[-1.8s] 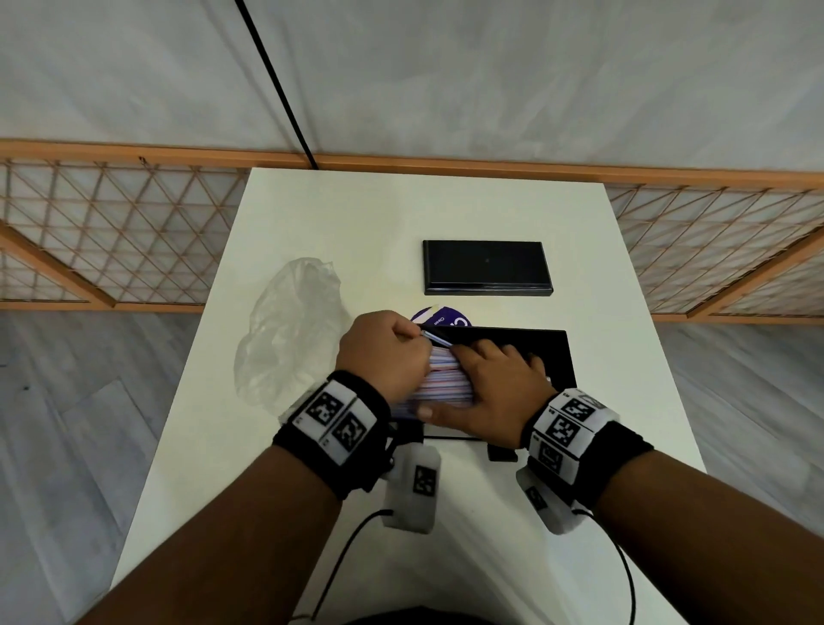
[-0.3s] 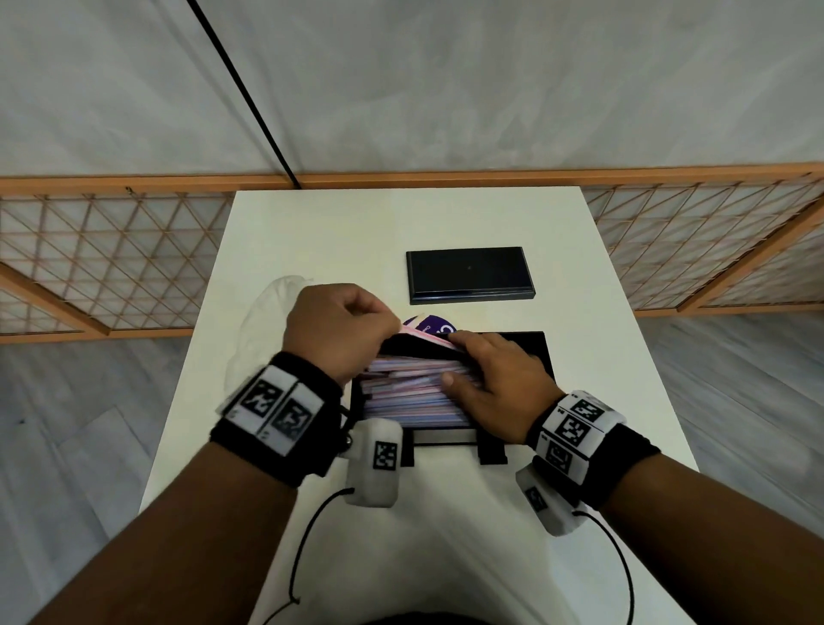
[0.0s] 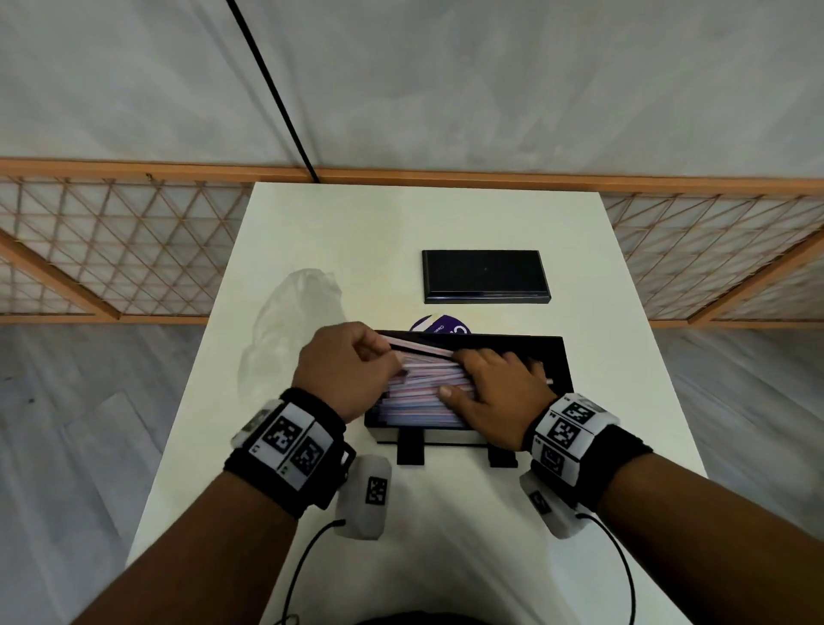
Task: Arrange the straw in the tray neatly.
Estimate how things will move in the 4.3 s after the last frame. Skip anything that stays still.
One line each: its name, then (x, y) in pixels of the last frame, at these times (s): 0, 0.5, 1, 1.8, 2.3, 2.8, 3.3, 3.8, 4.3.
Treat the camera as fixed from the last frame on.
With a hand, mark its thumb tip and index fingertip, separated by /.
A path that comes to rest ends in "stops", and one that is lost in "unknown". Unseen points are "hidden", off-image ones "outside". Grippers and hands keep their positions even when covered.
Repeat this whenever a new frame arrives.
pile of pink and blue straws: (431, 388) (434, 381) (428, 384) (434, 389) (443, 392) (450, 390) (437, 391) (431, 392) (431, 389)
left hand: (399, 345)/(386, 349) (386, 315)/(373, 315) (397, 361)/(383, 342) (380, 344)/(386, 352) (438, 348)/(437, 350) (417, 352)/(426, 347) (378, 330)/(354, 316) (391, 332)/(378, 335) (378, 334)/(373, 342)
right hand: (439, 389)/(453, 362) (428, 389)/(463, 372) (419, 403)/(450, 382) (425, 416)/(439, 390) (436, 413)/(437, 398) (437, 426)/(441, 388) (433, 419)/(443, 386) (434, 418)/(443, 384) (439, 406)/(451, 364)

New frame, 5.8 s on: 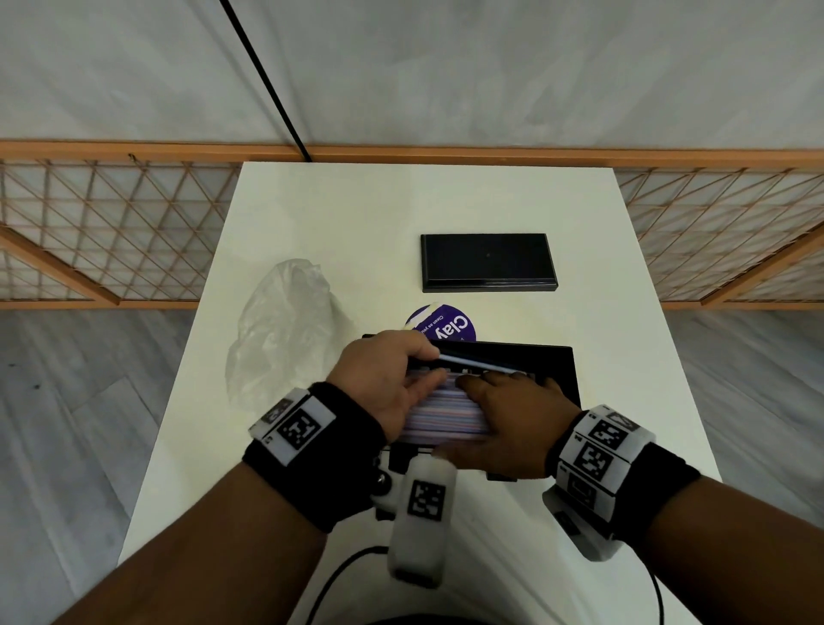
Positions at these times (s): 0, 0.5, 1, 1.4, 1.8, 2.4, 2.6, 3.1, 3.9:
black plastic tray: (474, 397) (474, 397) (474, 397) (474, 397) (474, 397) (474, 397) (467, 407) (466, 420) (465, 419)
pile of pink and blue straws: (448, 407) (445, 404) (446, 404) (454, 405) (468, 407) (465, 402) (465, 413) (466, 426) (465, 425)
left hand: (431, 352)/(429, 345) (423, 348)/(422, 335) (421, 369)/(416, 357) (445, 458)/(438, 376) (457, 476)/(446, 385) (442, 482)/(441, 386) (437, 491)/(443, 401) (441, 489)/(442, 419) (439, 483)/(438, 416)
right hand: (438, 459)/(452, 386) (451, 463)/(460, 385) (451, 465)/(467, 382) (447, 473)/(453, 382) (451, 473)/(461, 378) (456, 472)/(470, 386) (465, 488)/(469, 403) (470, 498)/(473, 431) (476, 496)/(476, 435)

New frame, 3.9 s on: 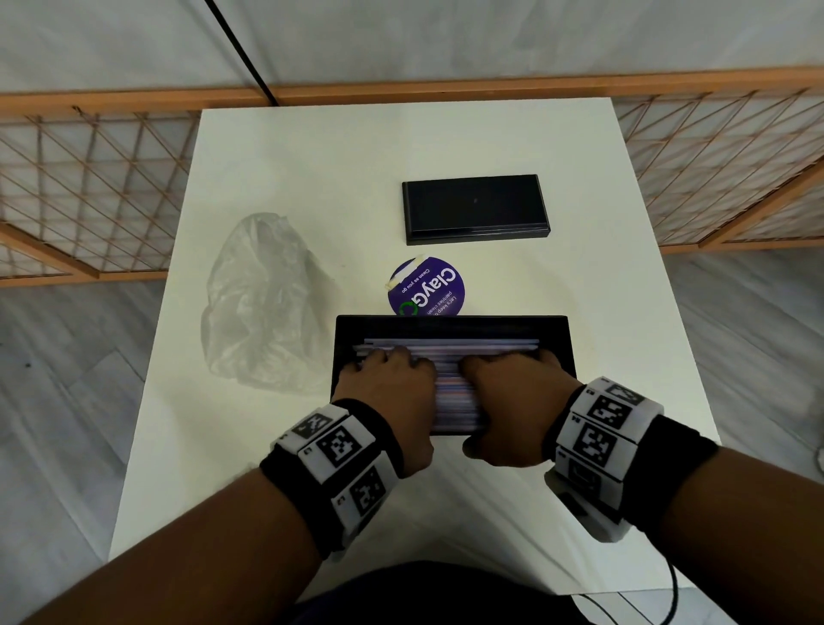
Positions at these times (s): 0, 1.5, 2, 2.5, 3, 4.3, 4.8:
left hand: (427, 439)/(425, 373) (429, 441)/(431, 390) (428, 448)/(430, 396) (425, 447)/(422, 399) (429, 450)/(426, 399) (433, 449)/(428, 407) (421, 444)/(416, 417)
right hand: (464, 450)/(464, 389) (479, 442)/(471, 414) (482, 440)/(475, 420) (477, 442)/(477, 418) (477, 438)/(468, 407) (481, 439)/(471, 413) (486, 438)/(486, 418)

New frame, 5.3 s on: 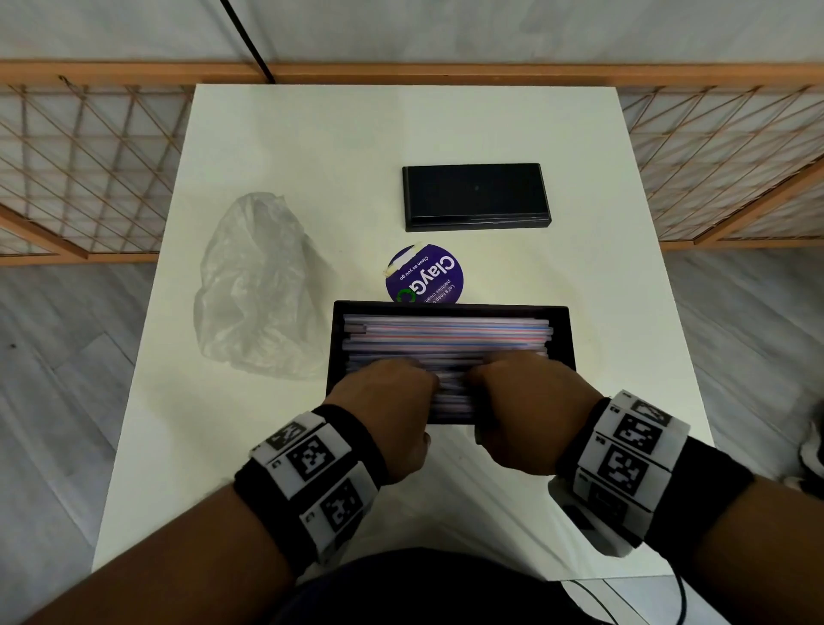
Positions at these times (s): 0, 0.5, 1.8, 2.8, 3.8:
left hand: (433, 436)/(432, 402) (427, 443)/(424, 410) (414, 432)/(414, 407) (405, 433)/(409, 420) (412, 415)/(399, 413)
right hand: (479, 421)/(474, 404) (482, 426)/(483, 419) (482, 433)/(486, 418) (470, 431)/(475, 410) (486, 427)/(483, 429)

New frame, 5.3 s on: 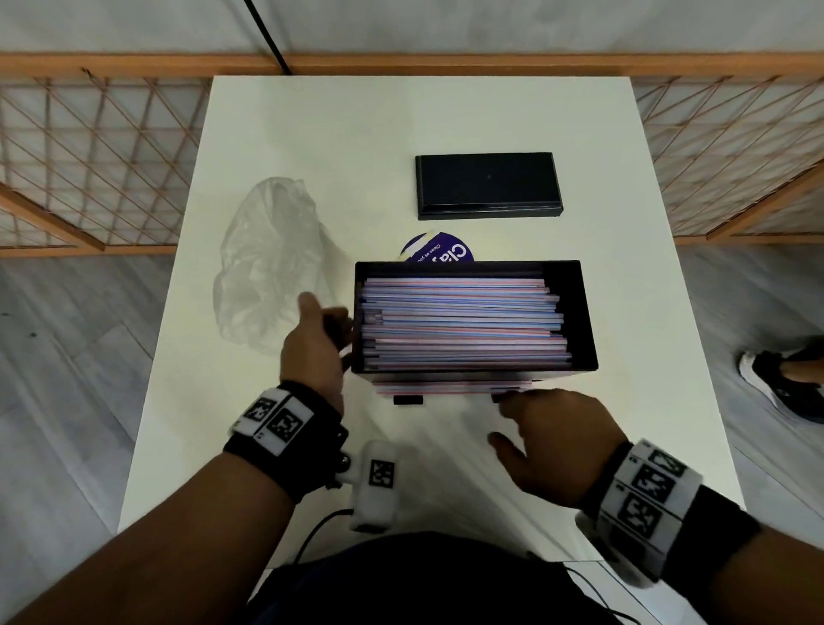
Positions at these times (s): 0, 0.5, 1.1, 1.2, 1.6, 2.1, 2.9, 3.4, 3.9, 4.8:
black plastic tray: (472, 322) (472, 322) (472, 322) (472, 322) (472, 322) (472, 322) (470, 322) (467, 315) (465, 314) (483, 258)
pile of pink and blue straws: (462, 321) (462, 321) (462, 321) (462, 321) (462, 321) (443, 321) (460, 317) (460, 317) (460, 317) (470, 257)
small bunch of straws: (451, 387) (456, 390) (461, 406) (464, 419) (452, 384) hidden hidden hidden hidden hidden
left hand: (312, 301)/(355, 316) (377, 398)/(381, 400) (382, 400)/(379, 399) (377, 408)/(377, 406) (392, 369)/(387, 358) (346, 268)/(336, 261) (368, 304)/(377, 284) (388, 398)/(349, 325) (400, 371)/(369, 351) (326, 205)/(381, 240)
right hand: (491, 435)/(503, 419) (510, 430)/(506, 389) (524, 414)/(556, 414) (506, 420)/(543, 408) (465, 402)/(506, 395) (422, 375)/(454, 299) (567, 320)/(576, 315) (569, 317)/(562, 324) (570, 316)/(563, 323) (611, 245)/(613, 287)

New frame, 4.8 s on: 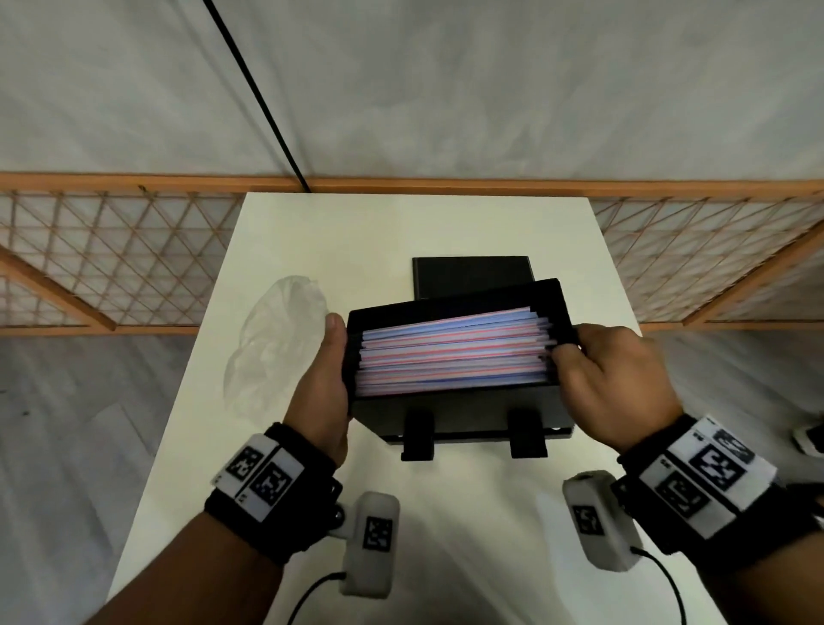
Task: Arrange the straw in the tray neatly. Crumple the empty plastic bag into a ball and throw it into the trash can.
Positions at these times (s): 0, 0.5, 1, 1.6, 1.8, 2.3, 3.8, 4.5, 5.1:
clear plastic bag: (274, 348) (274, 348) (274, 348) (274, 348) (274, 348) (274, 348) (394, 272) (349, 336) (388, 404)
black plastic tray: (460, 358) (453, 397) (446, 412) stops
pile of pink and blue straws: (453, 353) (446, 395) (451, 400) (444, 396) (441, 395) (420, 413) (420, 413) (420, 413) hidden
left hand: (342, 310)/(383, 332) (362, 370)/(383, 373) (400, 332)/(418, 364) (431, 350)/(432, 384) (436, 353)/(435, 385) (310, 308)/(306, 316) (377, 362)/(378, 368) (383, 404)/(378, 282) (434, 456)/(378, 366)
right hand: (564, 343)/(573, 375) (545, 404)/(533, 410) (478, 369)/(479, 384) (463, 365)/(462, 379) (462, 363)/(456, 374) (480, 337)/(475, 355) (387, 347)/(364, 285) (324, 339)/(322, 338) (379, 389)/(381, 407)

